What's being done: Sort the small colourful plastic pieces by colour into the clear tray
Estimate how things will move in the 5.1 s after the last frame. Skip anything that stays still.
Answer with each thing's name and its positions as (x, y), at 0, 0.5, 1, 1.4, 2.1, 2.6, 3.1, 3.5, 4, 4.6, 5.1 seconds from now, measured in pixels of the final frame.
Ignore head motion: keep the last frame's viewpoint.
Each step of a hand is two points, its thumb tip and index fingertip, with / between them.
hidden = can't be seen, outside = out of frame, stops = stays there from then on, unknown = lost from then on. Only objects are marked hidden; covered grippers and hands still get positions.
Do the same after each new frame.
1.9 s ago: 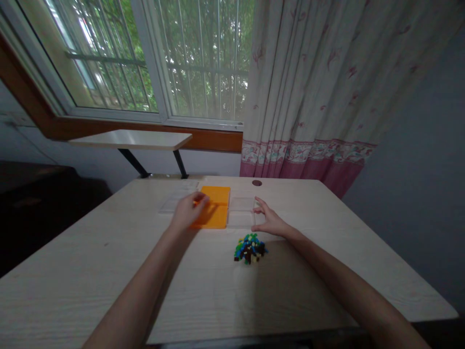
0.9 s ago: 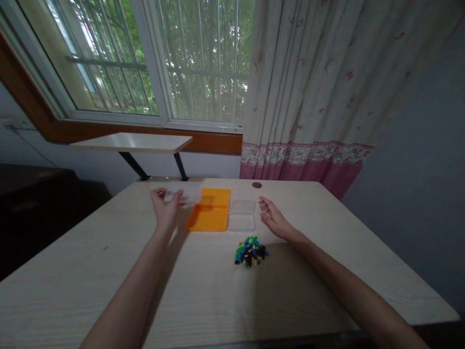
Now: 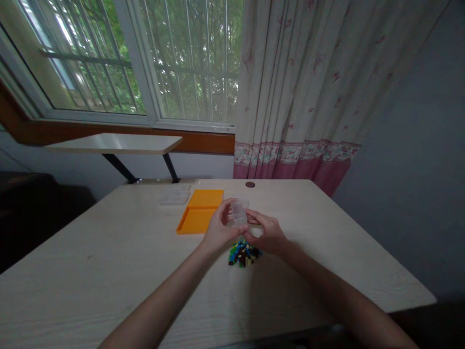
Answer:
clear hinged plastic box: (240, 215) (245, 221) (245, 213) (250, 215) (261, 215) stops
clear hinged plastic box: (174, 198) (174, 198) (174, 198) (174, 198) (174, 198) (174, 198) (175, 199) (164, 210) (230, 216) (242, 225) (243, 222)
left hand: (247, 227)/(236, 203) (231, 230)/(235, 205) (235, 228)/(231, 208) (238, 233)/(232, 206) (220, 230)/(223, 231) (221, 230)/(223, 226) (174, 204)/(176, 194) (162, 219)/(158, 208) (228, 223)/(230, 209) (247, 229)/(237, 208) (247, 233)/(241, 205)
right hand: (245, 234)/(242, 212) (260, 215)/(254, 211) (263, 217)/(261, 197) (263, 229)/(266, 197) (274, 232)/(274, 202) (273, 232)/(274, 203) (274, 233)/(274, 202) (277, 226)/(281, 196) (265, 228)/(258, 205) (247, 242)/(244, 221) (248, 239)/(245, 214)

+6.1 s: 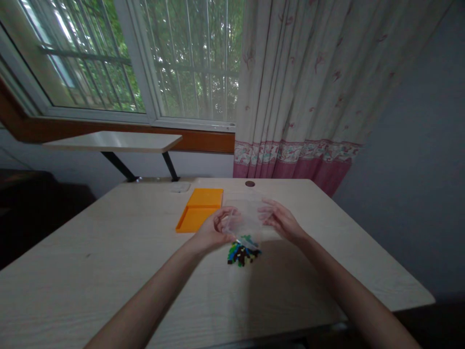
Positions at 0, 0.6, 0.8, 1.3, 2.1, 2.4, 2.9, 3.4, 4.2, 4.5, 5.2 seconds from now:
clear hinged plastic box: (246, 222) (271, 210) (292, 210) (285, 216) (280, 214) stops
small clear plastic box with label: (181, 187) (181, 187) (181, 187) (181, 187) (181, 187) (181, 187) (175, 189) (156, 196) (247, 239) (253, 233) (249, 231)
left hand: (234, 240)/(234, 212) (226, 232)/(228, 216) (218, 230)/(222, 222) (217, 229)/(223, 227) (215, 231)/(218, 227) (193, 200)/(196, 198) (173, 196)/(174, 188) (163, 194)/(160, 189) (247, 246)/(244, 222) (244, 253)/(245, 223) (243, 246)/(233, 225)
right hand: (269, 212)/(260, 202) (286, 219)/(285, 189) (306, 215)/(304, 192) (300, 226)/(296, 201) (296, 226)/(293, 200) (296, 224)/(293, 201) (300, 211)/(294, 201) (303, 199)/(299, 194) (253, 249)/(248, 235) (268, 229)/(262, 219) (259, 246)/(261, 207)

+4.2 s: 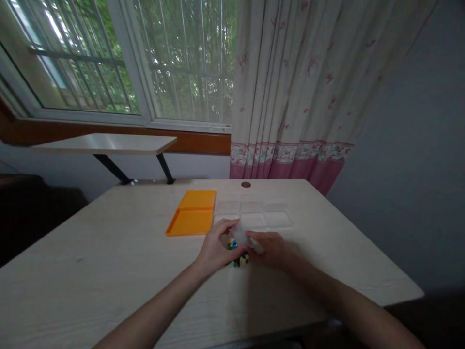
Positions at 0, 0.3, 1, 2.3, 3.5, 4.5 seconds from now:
small clear plastic box with label: (243, 238) (249, 233) (244, 231) (299, 214) stops
left hand: (243, 246)/(239, 222) (240, 253)/(241, 223) (239, 246)/(229, 225) (221, 247)/(222, 251) (228, 249)/(238, 241) (235, 275)/(223, 270)
right hand: (249, 249)/(244, 235) (264, 229)/(258, 219) (255, 246)/(257, 208) (310, 225)/(305, 206) (244, 264)/(238, 240) (257, 258)/(253, 250)

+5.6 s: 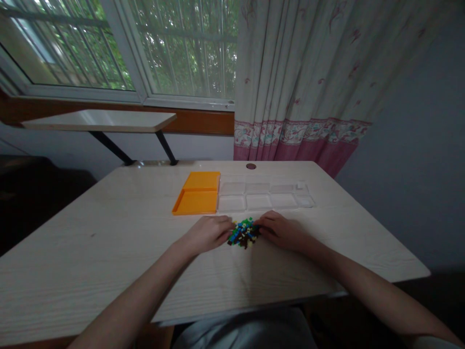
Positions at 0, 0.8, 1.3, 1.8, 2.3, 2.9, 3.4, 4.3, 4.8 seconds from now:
green plastic piece: hidden hidden hidden hidden (248, 207) (252, 210) (260, 206) (261, 206) (277, 194)
left hand: (230, 232)/(232, 233) (231, 233)/(230, 234) (232, 234)/(232, 235) (232, 229)/(234, 230) (249, 208)/(245, 212) (243, 214)/(242, 219) (232, 221)/(230, 223) (236, 226)/(236, 225) (235, 227)/(234, 228)
right hand: (261, 231)/(254, 227) (262, 233)/(255, 230) (260, 234)/(253, 232) (261, 235)/(254, 231) (251, 215)/(250, 208) (255, 214)/(252, 212) (262, 210)/(259, 207) (264, 209)/(261, 206) (278, 197)/(276, 196)

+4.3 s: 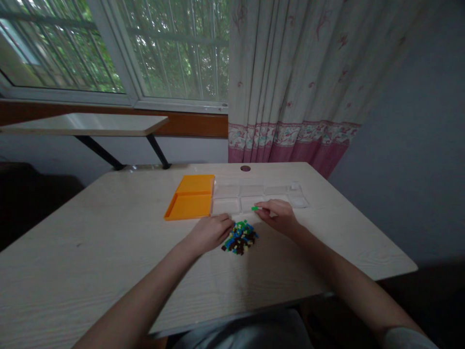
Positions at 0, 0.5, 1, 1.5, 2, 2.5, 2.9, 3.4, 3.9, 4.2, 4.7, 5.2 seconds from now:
green plastic piece: (254, 208) (270, 196) (273, 199) (275, 202) stops
yellow plastic piece: hidden hidden hidden (239, 225) (250, 211) (256, 208) (292, 196) (296, 198) (300, 201) stops
blue plastic piece: hidden hidden hidden hidden hidden hidden hidden hidden (241, 223) (244, 220) (256, 207) (257, 205)
left hand: (230, 229)/(231, 229) (230, 230)/(229, 231) (233, 227)/(230, 229) (236, 223)/(236, 227) (231, 223)/(234, 224) (234, 224)/(235, 223) (233, 225)/(236, 225) (235, 222)/(235, 223) (240, 223)/(239, 227) (236, 221)/(238, 221) (232, 232)/(244, 226) (253, 249)/(258, 240)
right hand: (258, 212)/(255, 209) (273, 199)/(270, 198) (265, 207)/(261, 206) (242, 227)/(241, 226) (253, 213)/(251, 214) (257, 212)/(253, 211) (295, 194)/(293, 195) (295, 191)/(292, 191) (245, 226)/(240, 221) (248, 223)/(244, 220) (259, 210)/(257, 206) (260, 207)/(257, 204)

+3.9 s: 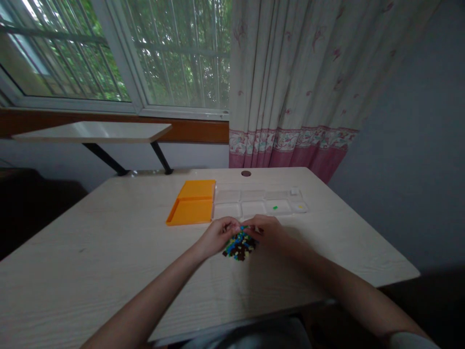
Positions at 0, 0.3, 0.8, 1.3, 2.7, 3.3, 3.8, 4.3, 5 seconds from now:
blue plastic piece: (242, 228) (244, 225) (256, 213) stops
brown plastic piece: hidden hidden hidden hidden (245, 227) (242, 226) (228, 208) (227, 207) (224, 212)
left hand: (241, 229)/(240, 232) (237, 226)/(239, 226) (232, 237)/(245, 232) (253, 254)/(259, 246) (241, 229)/(244, 227) (240, 231)/(242, 227) (224, 213)/(224, 209) (224, 210)/(224, 207) (243, 233)/(243, 229)
right hand: (246, 231)/(241, 227) (249, 229)/(245, 225) (259, 215)/(257, 212) (260, 213)/(258, 210) (248, 230)/(244, 228) (248, 231)/(245, 227) (249, 258)/(252, 254) (252, 258)/(250, 256) (246, 228)/(248, 230)

